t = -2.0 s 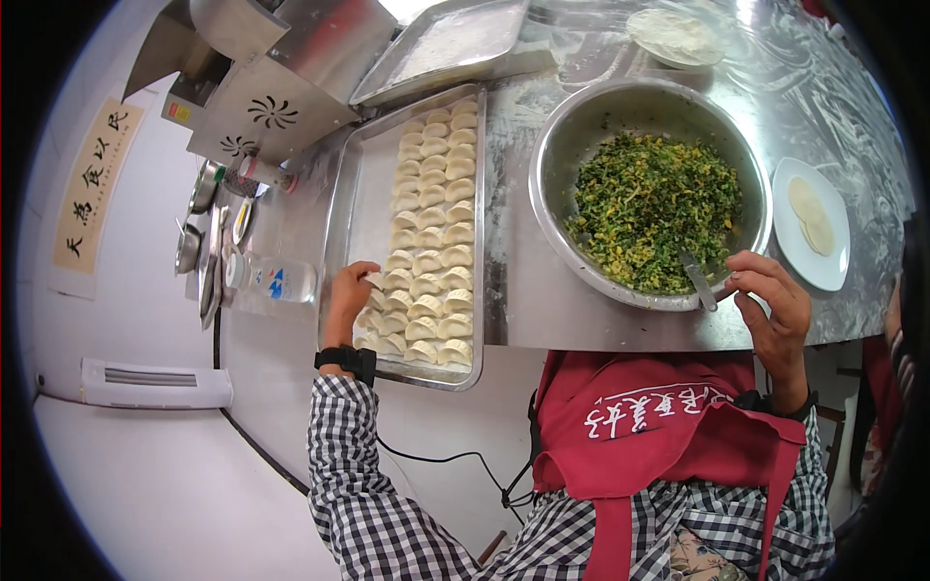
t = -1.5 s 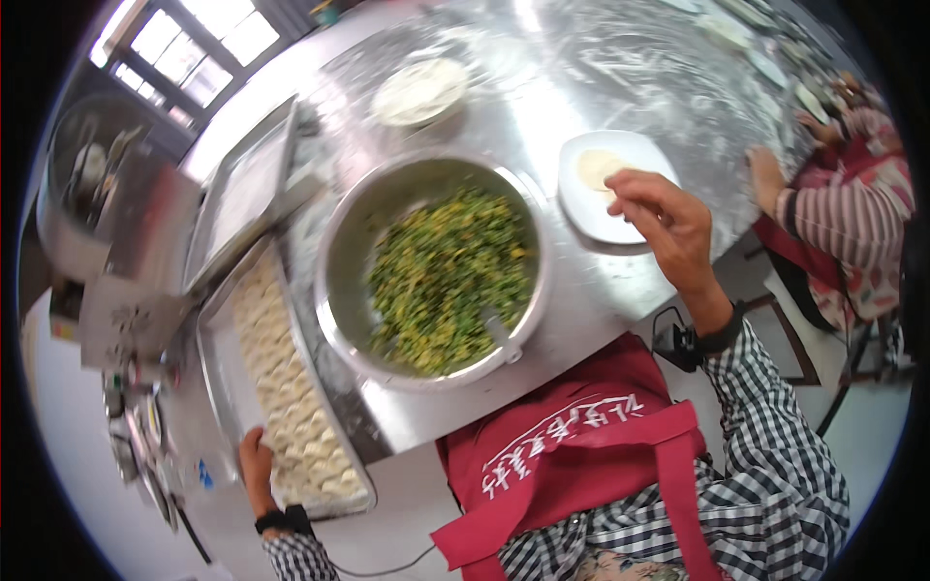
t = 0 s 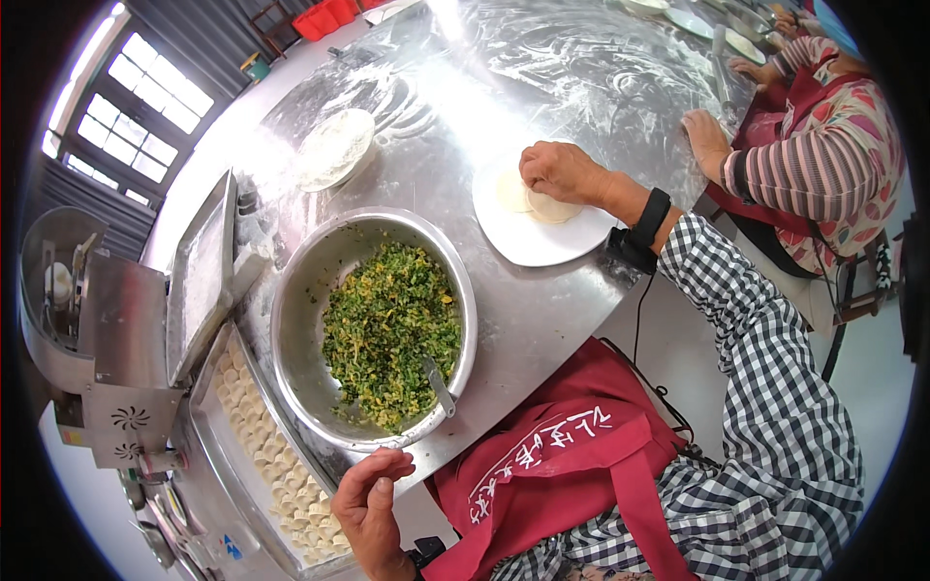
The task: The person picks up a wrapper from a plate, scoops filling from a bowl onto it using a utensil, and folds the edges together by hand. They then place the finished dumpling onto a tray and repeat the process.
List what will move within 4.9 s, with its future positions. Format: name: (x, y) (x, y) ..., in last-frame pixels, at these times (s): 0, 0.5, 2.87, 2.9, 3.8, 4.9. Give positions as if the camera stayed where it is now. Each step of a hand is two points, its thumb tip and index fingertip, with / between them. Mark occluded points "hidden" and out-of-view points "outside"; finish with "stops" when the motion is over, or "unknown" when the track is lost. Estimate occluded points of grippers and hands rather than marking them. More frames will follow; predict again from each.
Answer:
round dumpling wrapper: (551, 200) (554, 199) (408, 465) (408, 465) (408, 464) (378, 453)
flat metal filling spatula: (439, 386) (439, 386) (404, 358) (406, 358) (397, 361) (397, 398)
left hand: (388, 479)/(390, 459) (397, 472)/(398, 453) (387, 474)/(384, 449) (382, 474)/(384, 449) (359, 473)/(381, 444) (337, 465)/(351, 434)
right hand: (536, 182)/(540, 186) (551, 185)/(541, 177) (414, 357)/(405, 353) (412, 360)/(404, 357) (390, 341)/(395, 337) (426, 394)/(412, 389)

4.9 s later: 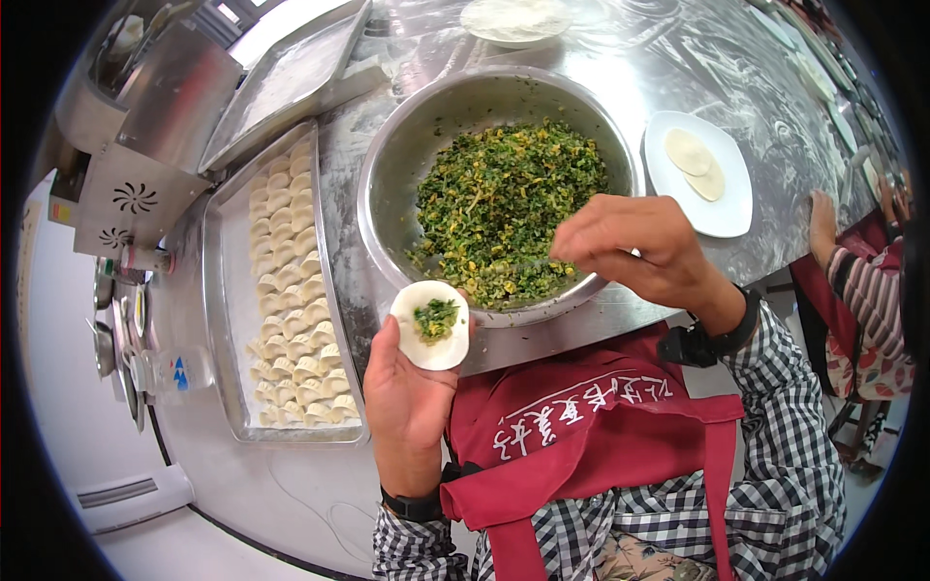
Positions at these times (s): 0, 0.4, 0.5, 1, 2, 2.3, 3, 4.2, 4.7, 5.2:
round dumpling wrapper: (432, 324) (430, 332) (430, 332) (429, 332) (479, 305) (477, 298) (484, 296) (526, 319) (526, 335) (522, 317)
flat metal filling spatula: (559, 261) (527, 250) (523, 242) (533, 231) (582, 271) (515, 302) (544, 285) (581, 279) stops
left hand: (390, 317)/(424, 288) (381, 327)/(415, 298) (380, 327)/(415, 297) (383, 328)/(415, 298) (430, 295)/(466, 267) (430, 287)/(467, 260) (438, 285)/(474, 259) (493, 301)/(522, 268) (559, 347)/(541, 287) (533, 338)/(513, 286)
right hand: (582, 275)/(574, 261) (514, 260)/(502, 251) (507, 261)/(498, 252) (524, 228)/(524, 232) (569, 281)/(557, 268) (571, 338)/(570, 328) (605, 302)/(602, 295) (565, 341)/(568, 316) (556, 326)/(565, 314) (564, 320)/(570, 295)

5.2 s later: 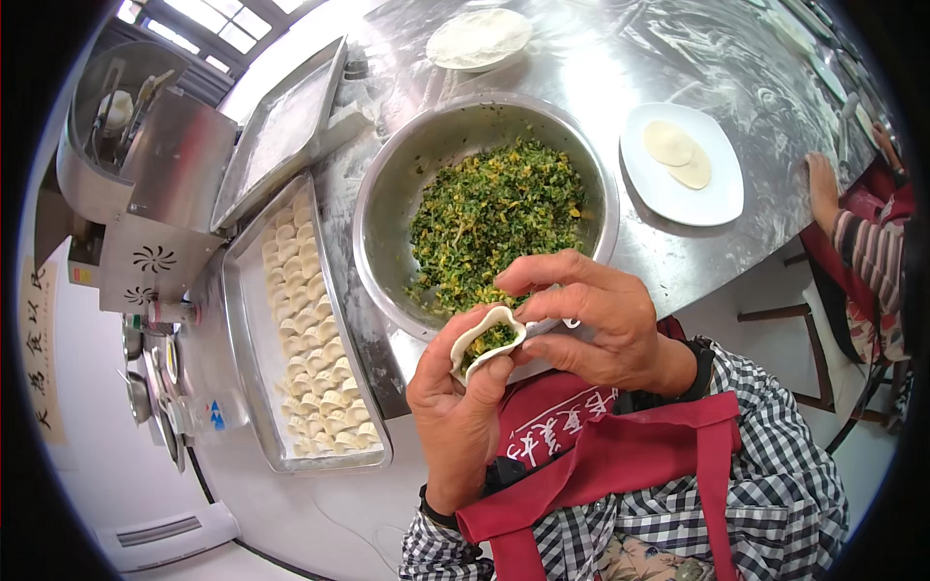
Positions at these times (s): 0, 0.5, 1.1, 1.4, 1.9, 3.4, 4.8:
round dumpling wrapper: (488, 341) (490, 349) (495, 345) (499, 344) (507, 348) (500, 349) (494, 351)
left hand: (502, 360)/(480, 314) (507, 354)/(486, 318) (528, 356)/(485, 299) (526, 358)/(485, 302) (526, 362)/(501, 306) (523, 352)/(498, 303) (515, 353)/(491, 297)
right hand: (529, 339)/(528, 316) (518, 345)/(521, 331) (516, 346)/(522, 333) (514, 354)/(522, 328) (514, 359)/(514, 328) (516, 350)/(518, 333) (512, 345)/(509, 325)

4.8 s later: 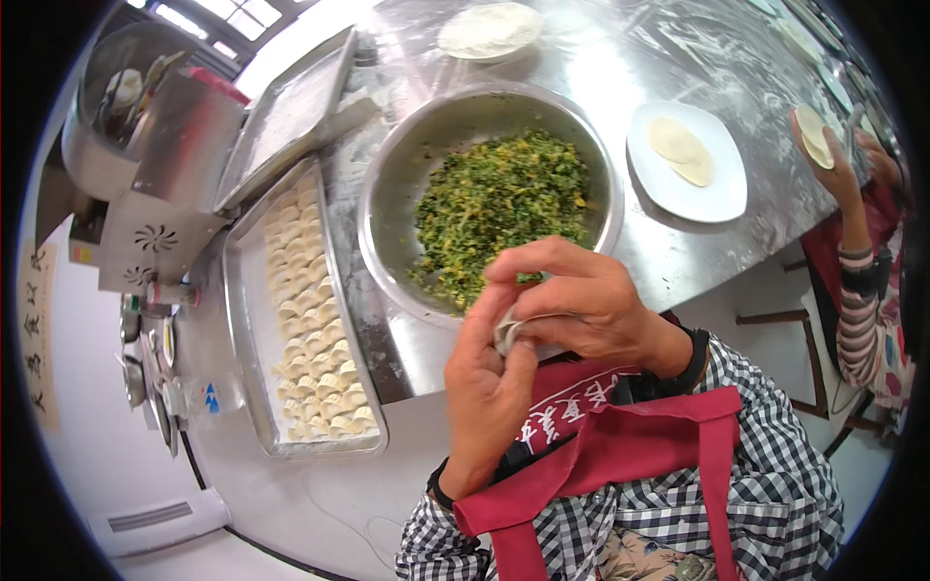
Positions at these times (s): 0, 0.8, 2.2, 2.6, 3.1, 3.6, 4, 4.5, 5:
round dumpling wrapper: (510, 333) (523, 311) (518, 334) (519, 328) (520, 338) (529, 332) (529, 325) (552, 334) (544, 334)
left hand: (530, 336)/(509, 279) (531, 323)/(518, 275) (536, 340)/(515, 292) (533, 339)/(510, 286) (539, 341)/(518, 287) (535, 341)/(511, 280) (527, 334)/(526, 284) (518, 339)/(539, 299) (506, 329)/(549, 300)
right hand: (528, 328)/(527, 307) (533, 319)/(533, 304) (527, 336)/(524, 318) (534, 339)/(531, 320) (533, 335)/(534, 327) (542, 334)/(539, 321) (540, 323)/(540, 311) (542, 356)/(532, 325) (549, 339)/(548, 333)

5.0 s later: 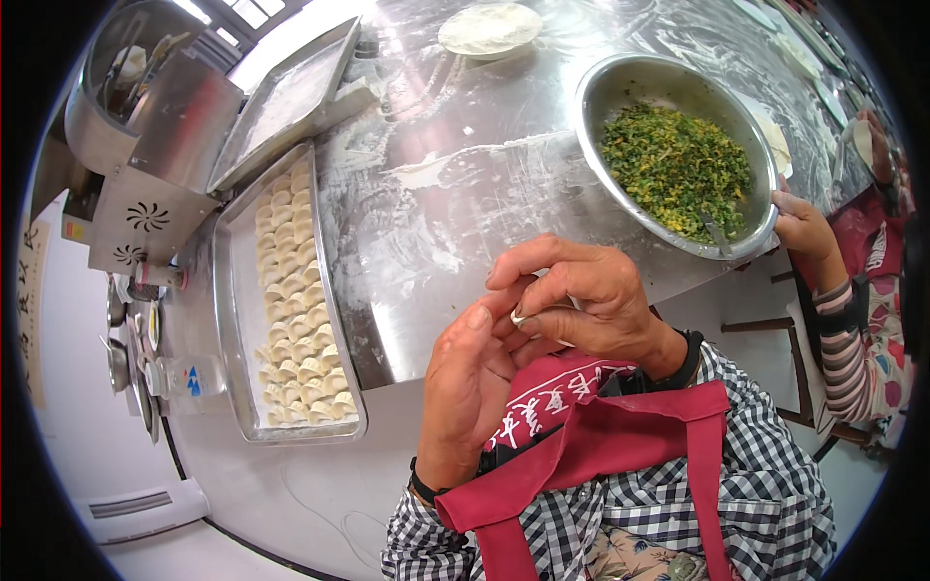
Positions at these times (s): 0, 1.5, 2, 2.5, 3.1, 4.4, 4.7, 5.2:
left hand: (480, 310)/(525, 283) (474, 305)/(523, 283) (483, 304)/(511, 272) (493, 306)/(511, 273) (481, 302)/(505, 275) (451, 294)/(498, 275) (456, 290)/(512, 270) (471, 286)/(523, 259)
right hand: (524, 321)/(523, 315) (527, 333)/(511, 314) (520, 323)/(511, 313) (524, 318)/(515, 308) (508, 337)/(503, 313) (517, 329)/(508, 311) (521, 327)/(511, 311) (527, 326)/(525, 316)

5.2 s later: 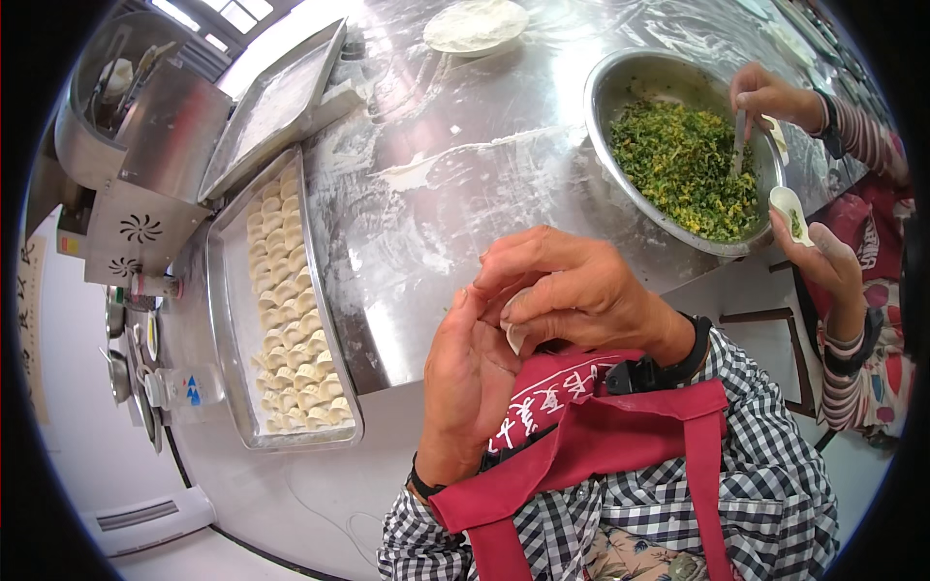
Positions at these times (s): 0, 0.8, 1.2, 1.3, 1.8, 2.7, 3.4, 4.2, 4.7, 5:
left hand: (459, 289)/(512, 260) (459, 297)/(515, 282) (461, 297)/(513, 283) (462, 297)/(514, 284) (465, 295)/(513, 280) (464, 299)/(514, 293) (453, 300)/(510, 285) (450, 294)/(504, 273) (442, 297)/(493, 273) (439, 297)/(482, 268)
right hand: (517, 328)/(514, 319) (515, 322)/(511, 314) (518, 326)/(511, 316) (517, 326)/(512, 316) (520, 332)/(516, 322) (526, 344)/(503, 323) (528, 346)/(510, 317) (513, 329)/(508, 311) (502, 322)/(500, 291) (500, 335)/(494, 297)

